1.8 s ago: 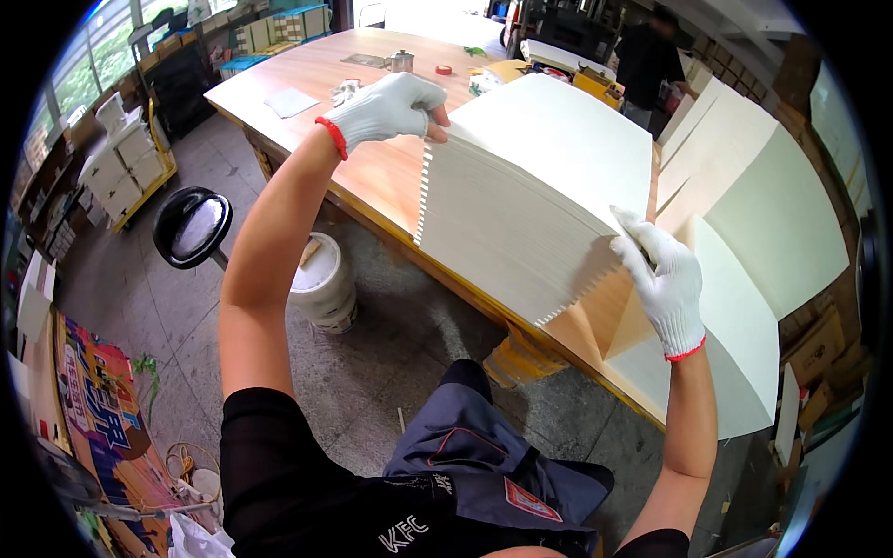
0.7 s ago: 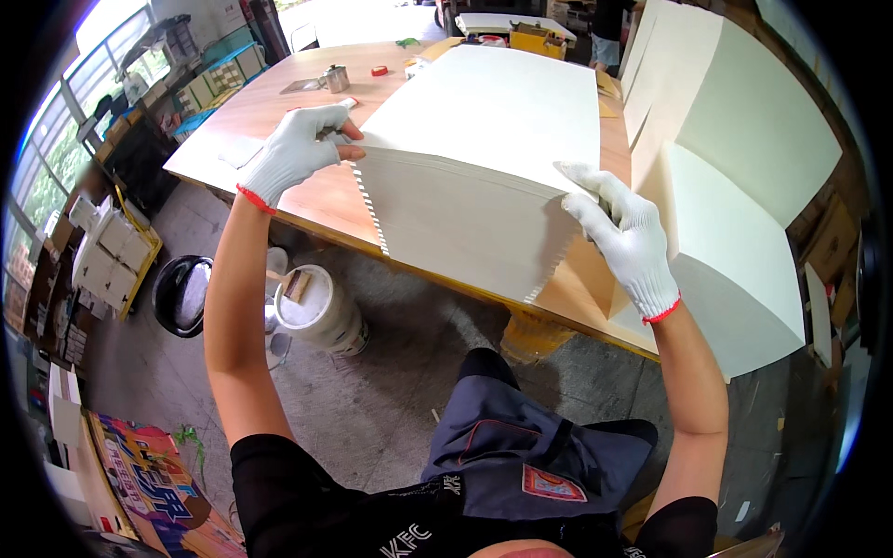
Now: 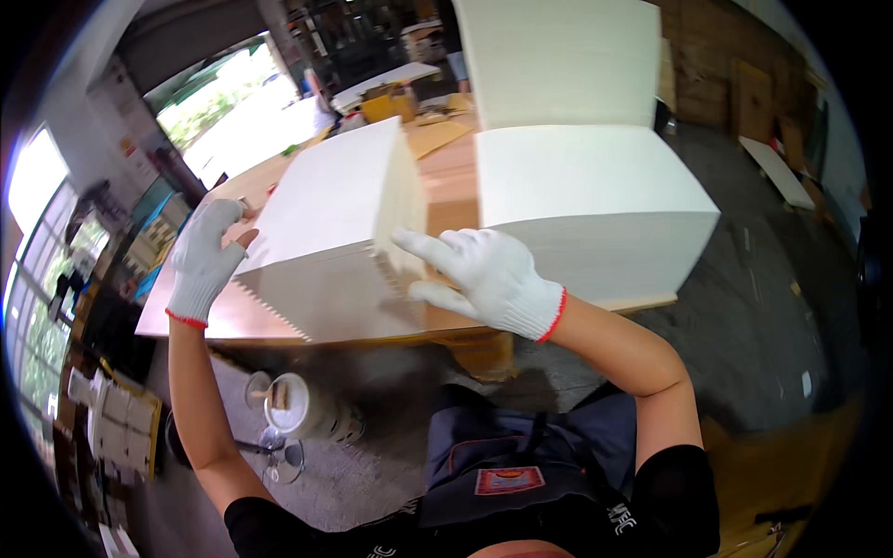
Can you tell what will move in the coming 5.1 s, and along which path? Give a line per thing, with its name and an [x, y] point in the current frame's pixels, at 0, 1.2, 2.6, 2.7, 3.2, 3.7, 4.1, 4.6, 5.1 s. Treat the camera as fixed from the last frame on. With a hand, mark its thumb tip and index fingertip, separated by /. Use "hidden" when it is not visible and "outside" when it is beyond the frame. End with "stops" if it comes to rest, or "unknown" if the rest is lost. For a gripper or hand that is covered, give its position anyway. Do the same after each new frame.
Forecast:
batch of large white paper sheets: [586, 170] [564, 159] stops
left hand: [255, 240]/[249, 222] [669, 190]/[669, 183] [675, 198]/[676, 182] [672, 190]/[677, 178] [669, 205]/[668, 191] [671, 197]/[672, 186] [672, 201]/[674, 190] [672, 206]/[668, 193] [671, 199]/[675, 190]
right hand: [424, 285]/[411, 229] [709, 170]/[701, 193] stops

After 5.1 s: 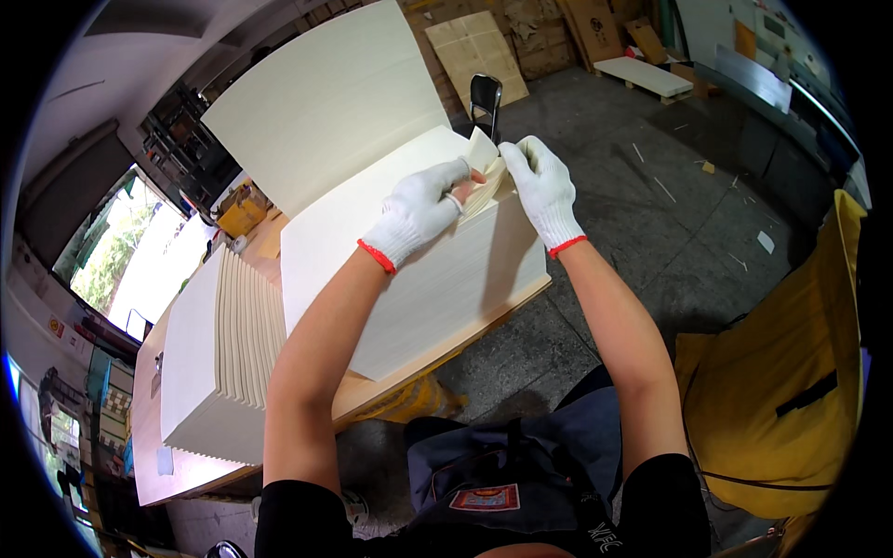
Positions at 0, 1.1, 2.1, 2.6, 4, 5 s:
batch of large white paper sheets: [361, 211] [359, 212] [362, 212] [361, 211] [178, 240] [211, 185]
left hand: [473, 195]/[478, 181] [471, 190]/[480, 177] [475, 191]/[478, 183] [481, 200]/[479, 186] [128, 248]/[131, 240] [134, 305]/[127, 285]
right hand: [505, 145]/[516, 167] [509, 142]/[520, 164] [511, 145]/[520, 164] [512, 146]/[520, 163] [313, 350]/[310, 282] [303, 133]/[321, 108]

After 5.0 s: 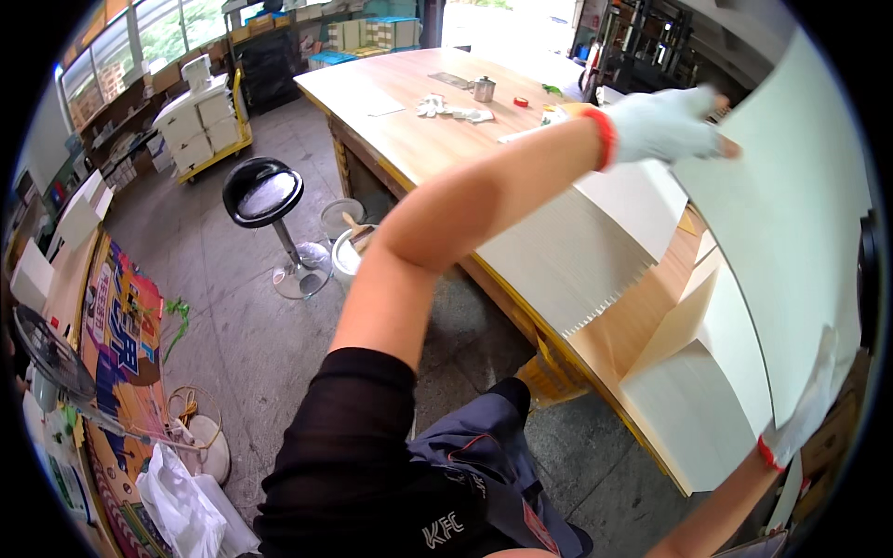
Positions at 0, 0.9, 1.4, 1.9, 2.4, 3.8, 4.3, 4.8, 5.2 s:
batch of large white paper sheets: [788, 223] [602, 165] [599, 160] [608, 164] [604, 162] [659, 185] stops
left hand: [732, 159]/[707, 115] [527, 142]/[525, 131] [502, 148]/[511, 135] [493, 145]/[498, 135] [496, 144]/[504, 136] [487, 139]/[493, 123] [722, 289]/[746, 294] [754, 377]/[759, 367] [761, 404]/[759, 389]
right hand: [830, 341]/[828, 325] [657, 228]/[668, 219] [644, 254]/[651, 230] [675, 244]/[677, 236] [652, 255]/[654, 242] [636, 263]/[639, 260] [758, 387]/[766, 384] [770, 461]/[757, 462] [777, 434]/[776, 446]

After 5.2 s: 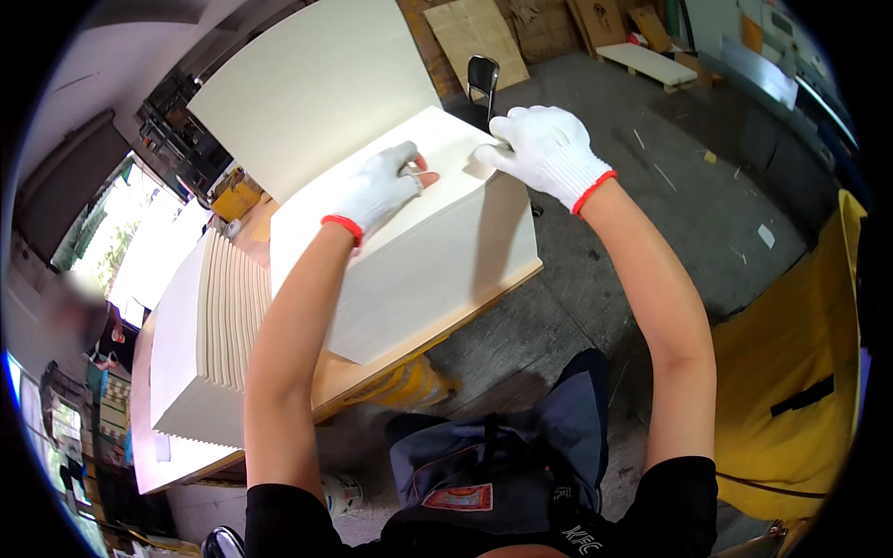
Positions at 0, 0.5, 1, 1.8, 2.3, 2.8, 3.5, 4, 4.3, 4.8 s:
left hand: [432, 180]/[417, 177] [440, 172]/[449, 155] [458, 190]/[454, 160] [449, 188]/[450, 165] [454, 187]/[454, 170] [457, 189]/[458, 174] [444, 170]/[448, 154] [458, 193]/[452, 168] [444, 177]/[451, 157] [455, 195]/[450, 178]
right hand: [481, 150]/[509, 141] [489, 115]/[507, 146] [495, 123]/[507, 145] stops

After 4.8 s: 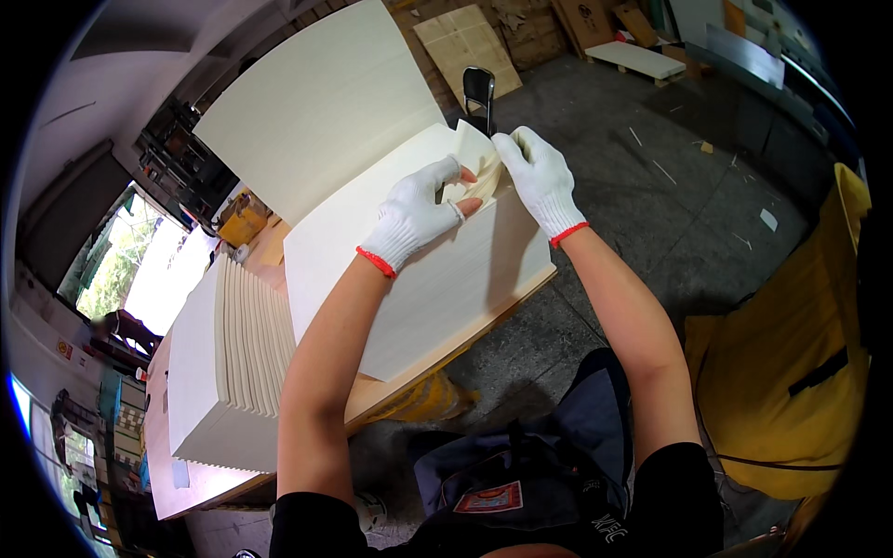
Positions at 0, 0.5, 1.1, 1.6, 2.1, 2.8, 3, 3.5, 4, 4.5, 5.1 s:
batch of large white paper sheets: [360, 213] [361, 212] [359, 214] [359, 213] [361, 212] [358, 214] [353, 209] [216, 249] [169, 262] [273, 187] [184, 340]
left hand: [471, 206]/[464, 189] [466, 195]/[469, 180] [456, 185]/[471, 178] [470, 199]/[471, 177] [474, 205]/[469, 182] [453, 209]/[464, 169] [435, 203]/[431, 184] [145, 234]/[150, 230] [120, 279]/[123, 261] [130, 235]/[130, 217] [154, 404]/[154, 393]
right hand: [498, 135]/[512, 159] [499, 135]/[508, 158] [491, 138]/[507, 157] [505, 135]/[515, 161] [504, 136]/[517, 163] [514, 127]/[525, 145] [502, 115]/[510, 119] [314, 354]/[321, 296] [231, 327]/[199, 247] [305, 97]/[308, 54] [207, 308]/[222, 292]

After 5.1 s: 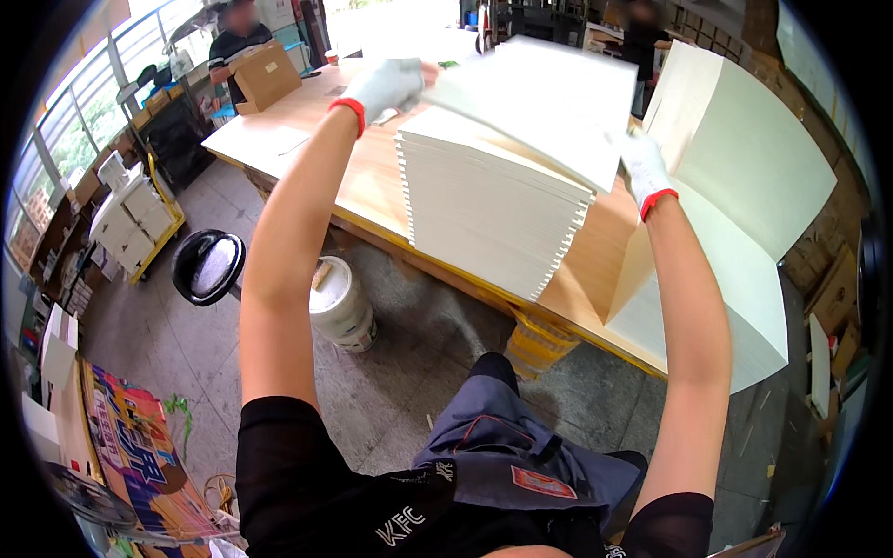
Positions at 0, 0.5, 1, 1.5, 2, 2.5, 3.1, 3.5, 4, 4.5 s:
batch of large white paper sheets: [537, 100] [519, 116] [519, 117] [524, 115] [523, 116] [523, 117] [523, 123] [562, 123] stops
left hand: [431, 83]/[436, 78] [405, 143]/[417, 121] [405, 136]/[406, 126] [404, 135]/[402, 127] [400, 137]/[397, 126] [400, 137]/[398, 126] [393, 134]/[384, 126] [546, 111]/[556, 96] [740, 291]/[740, 289] [760, 313]/[764, 315]
right hand: [602, 125]/[602, 129] [585, 187]/[588, 166] [579, 192]/[579, 169] [582, 189]/[577, 177] [579, 192]/[578, 177] [580, 194]/[577, 177] [568, 196]/[570, 181] [650, 256]/[666, 219] [772, 328]/[775, 344] [793, 317]/[775, 334]

